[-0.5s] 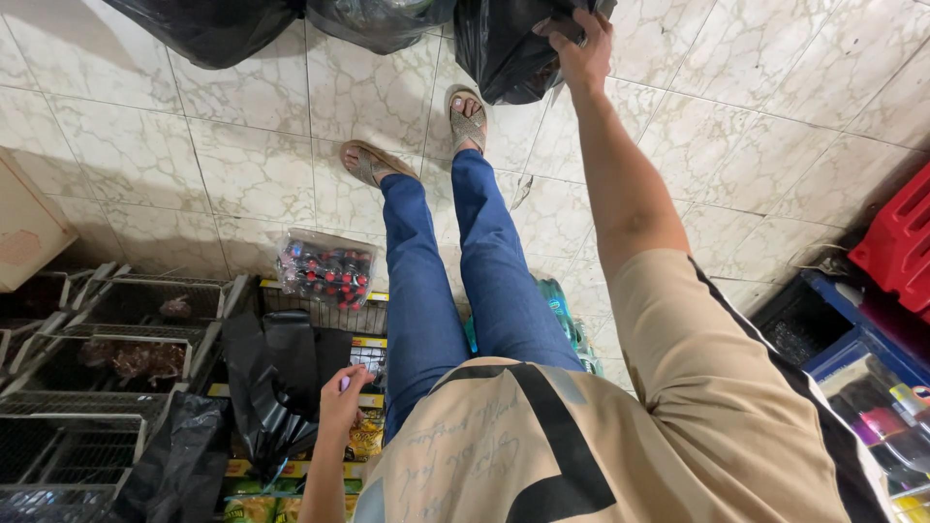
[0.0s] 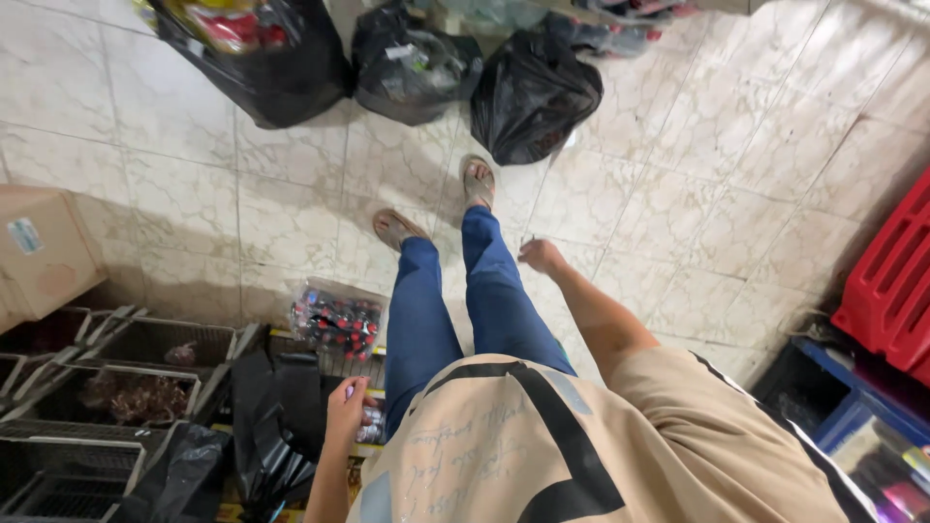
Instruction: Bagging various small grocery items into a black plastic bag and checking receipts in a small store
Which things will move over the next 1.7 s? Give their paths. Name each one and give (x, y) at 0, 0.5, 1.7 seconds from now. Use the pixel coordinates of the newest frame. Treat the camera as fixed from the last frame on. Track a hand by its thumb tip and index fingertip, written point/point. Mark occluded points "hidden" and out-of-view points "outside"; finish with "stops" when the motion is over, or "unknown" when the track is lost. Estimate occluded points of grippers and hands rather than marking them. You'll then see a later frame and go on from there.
left hand: (363, 379)/(371, 381) (276, 393)/(293, 404) (26, 175)/(47, 169)
right hand: (517, 259)/(518, 254) (482, 252)/(483, 246) outside

